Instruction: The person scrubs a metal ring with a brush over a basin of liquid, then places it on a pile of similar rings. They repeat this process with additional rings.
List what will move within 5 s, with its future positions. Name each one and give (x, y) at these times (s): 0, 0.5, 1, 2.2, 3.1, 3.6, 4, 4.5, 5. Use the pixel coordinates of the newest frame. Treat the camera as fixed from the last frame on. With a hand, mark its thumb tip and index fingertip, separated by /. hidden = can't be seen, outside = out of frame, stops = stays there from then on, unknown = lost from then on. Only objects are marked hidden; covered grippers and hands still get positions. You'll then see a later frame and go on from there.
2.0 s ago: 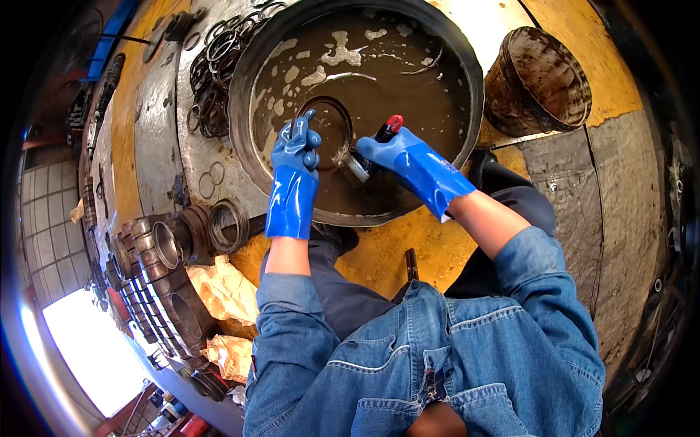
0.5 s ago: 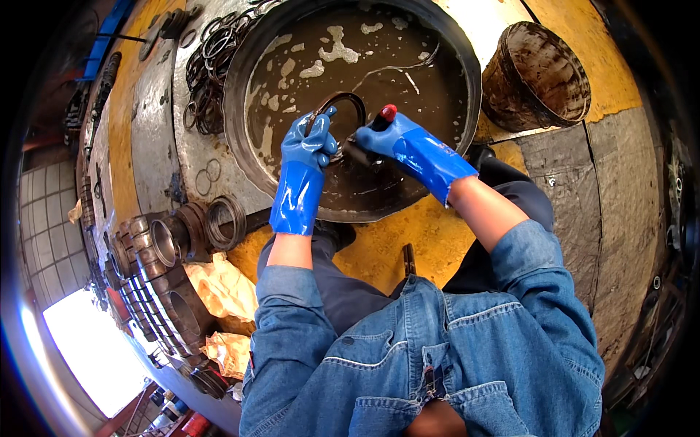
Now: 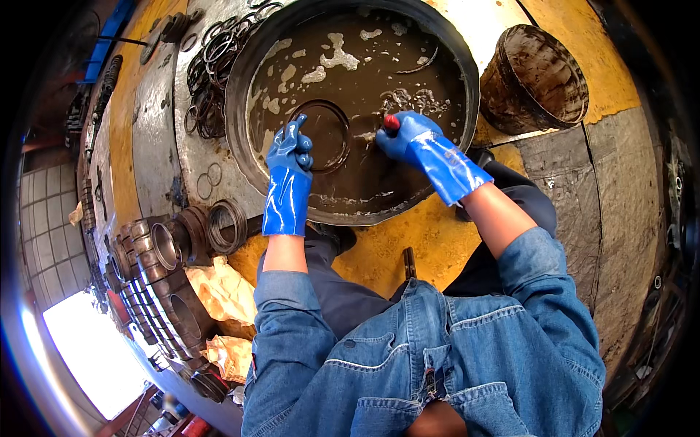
brush with red-tipped black handle: (385, 130) (380, 113) (384, 127) (367, 104) (375, 117) (366, 145) (380, 125) (365, 149) (387, 116)
dark metal ring: (319, 137) (322, 126) (309, 119) (329, 137) (333, 134) (341, 132) (323, 136) (333, 130) (326, 138)
left hand: (293, 123)/(301, 116) (299, 117)/(309, 110) (280, 115)/(288, 105) (308, 124)/(317, 120) (323, 119)/(327, 117) (330, 120)/(333, 119) (312, 119)/(316, 119) (316, 117)/(322, 114) (304, 123)/(312, 117)
right hand: (378, 131)/(389, 135) (371, 111)/(375, 122) (366, 125)/(380, 141) (357, 106)/(355, 101) (365, 121)/(369, 126) (352, 145)/(359, 150) (374, 126)/(376, 118) (356, 148)/(365, 155) (382, 122)/(387, 124)

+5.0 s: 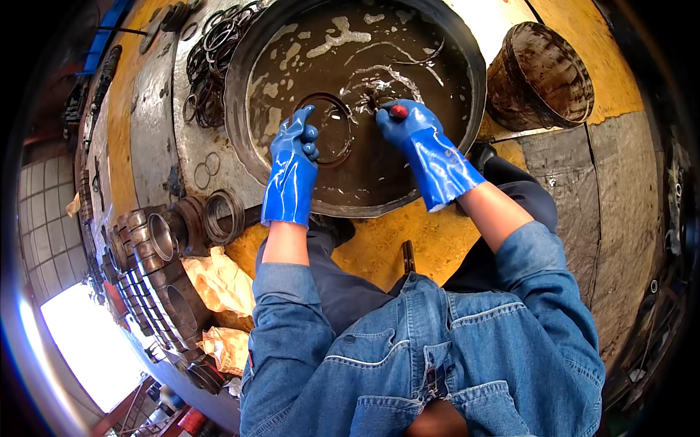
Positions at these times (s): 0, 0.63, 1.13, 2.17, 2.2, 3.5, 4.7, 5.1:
brush with red-tipped black handle: (386, 109) (368, 123) (370, 98) (403, 109) (397, 112) (358, 122) (376, 134) (370, 139)
dark metal ring: (324, 130) (328, 133) (330, 136) (378, 137) (373, 137) (341, 141) (351, 139) (328, 121)
left hand: (301, 115)/(309, 109) (301, 116)/(315, 111) (304, 116)/(316, 114) (350, 133)/(361, 111) (348, 131)/(356, 107) (342, 145)/(342, 133) (331, 133)/(340, 132) (305, 121)/(312, 121)
right hand: (380, 115)/(386, 117) (361, 121)/(357, 112) (359, 100)/(358, 94) (392, 105)/(398, 113) (389, 112)/(395, 119) (344, 128)/(346, 129) (382, 139)/(388, 140) (359, 139)/(358, 140)

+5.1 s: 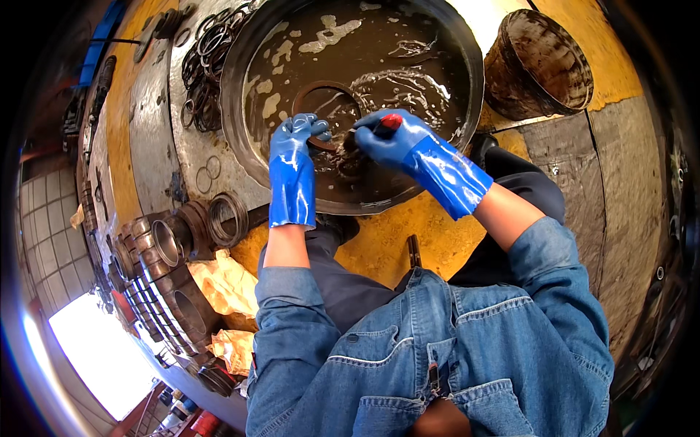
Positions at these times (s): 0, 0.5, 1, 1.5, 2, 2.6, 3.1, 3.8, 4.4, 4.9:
brush with red-tipped black handle: (372, 132) (403, 87) (401, 97) (379, 115) (364, 131) (369, 115) (372, 125) (377, 113) (397, 94) (365, 109)
dark metal ring: (328, 116) (337, 129) (340, 118) (332, 114) (339, 125) (338, 124) (335, 118) (328, 103) (337, 121) (329, 119)
left hand: (305, 117)/(312, 117) (317, 121)/(323, 126) (321, 118)/(313, 114) (313, 112)/(309, 109) (324, 118)/(324, 124) (323, 111)/(325, 121) (318, 109)/(323, 119) (290, 107)/(296, 106) (317, 100)/(322, 103) (310, 103)/(317, 108)
right hand: (361, 132)/(360, 134) (382, 86)/(383, 94) (393, 97)/(393, 102) (364, 124)/(370, 123) (368, 126)/(349, 112) (357, 126)/(356, 121) (361, 131)/(366, 134) (356, 117)/(370, 122) (391, 100)/(399, 96) (359, 114)/(360, 108)

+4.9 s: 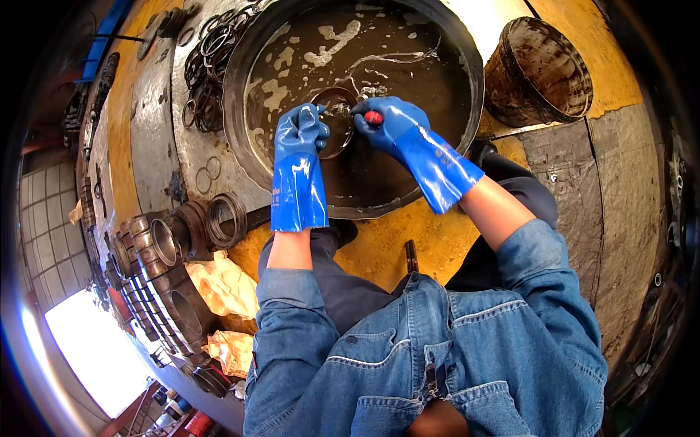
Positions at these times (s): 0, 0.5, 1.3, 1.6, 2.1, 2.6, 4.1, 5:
brush with red-tipped black handle: (365, 115) (354, 128) (390, 115) (362, 126) (354, 130) (371, 127) (409, 120) (400, 173)
dark metal ring: (330, 123) (341, 117) (320, 119) (340, 110) (332, 123) (334, 112) hidden hidden
left hand: (312, 108)/(319, 113) (309, 113)/(317, 116) (291, 112)/(305, 111) (303, 108)/(315, 106) (299, 116)/(311, 114) (297, 118)/(313, 115) (262, 75)/(271, 71) (411, 76)/(398, 64)
right hand: (360, 120)/(361, 113) (351, 122)/(338, 121) (373, 116)/(382, 122) (353, 135)/(346, 128) (354, 129)/(336, 114) (362, 124)/(363, 132) (415, 130)/(415, 125) (416, 181)/(405, 171)

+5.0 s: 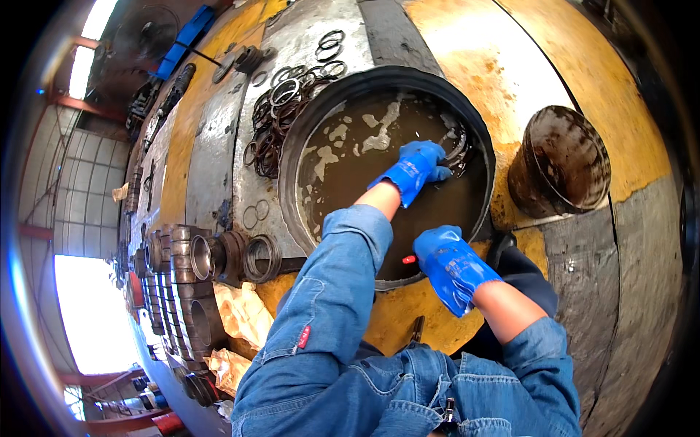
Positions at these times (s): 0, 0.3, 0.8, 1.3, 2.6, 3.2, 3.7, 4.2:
brush with red-tipped black handle: (419, 257) (414, 261) (403, 256) (407, 211) (408, 189) (433, 181) (381, 219) (400, 260)
rusty brown metal ring: (446, 145) (442, 158) (422, 154) (372, 201) (381, 215) stops
left hand: (444, 171)/(436, 158) (437, 186)/(430, 172) (422, 171)/(416, 167) (343, 187)/(352, 188) (364, 219)/(367, 211) (371, 220)/(372, 212) (356, 202)/(368, 209) (368, 204)/(373, 210)
right hand: (430, 266)/(425, 256) (429, 273)/(423, 263) (420, 272)/(413, 257) (401, 218)/(407, 216) (391, 188)/(390, 188) (422, 185)/(433, 189) (370, 222)/(372, 214) (400, 263)/(388, 258)

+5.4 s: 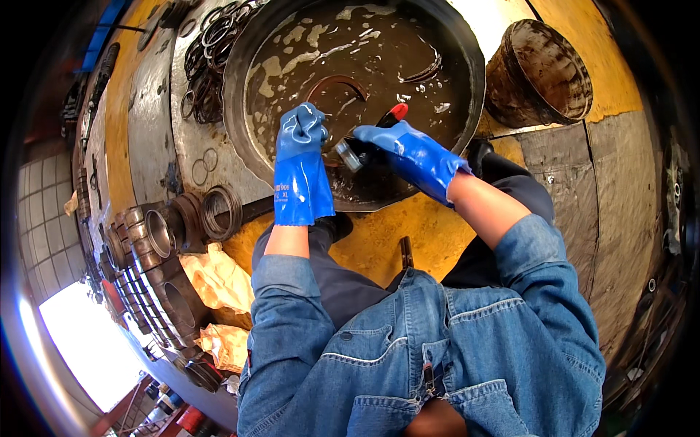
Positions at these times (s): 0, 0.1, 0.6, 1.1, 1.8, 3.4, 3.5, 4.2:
brush with red-tipped black handle: (370, 138) (372, 132) (369, 118) (370, 111) (375, 105) (375, 107) (391, 96) (410, 80)
left hand: (314, 110)/(317, 118) (320, 114)/(322, 119) (310, 101)/(318, 117) (313, 101)/(321, 118) (321, 106)/(325, 110) (290, 105)/(300, 113) (298, 104)/(306, 113) (334, 118)/(322, 116)
right hand: (372, 142)/(359, 132) (362, 130)/(356, 127) (365, 117)/(367, 109) (366, 111)/(371, 107) (369, 104)/(372, 96) (372, 113)/(378, 115) (380, 95)/(379, 97) (401, 85)/(396, 76)

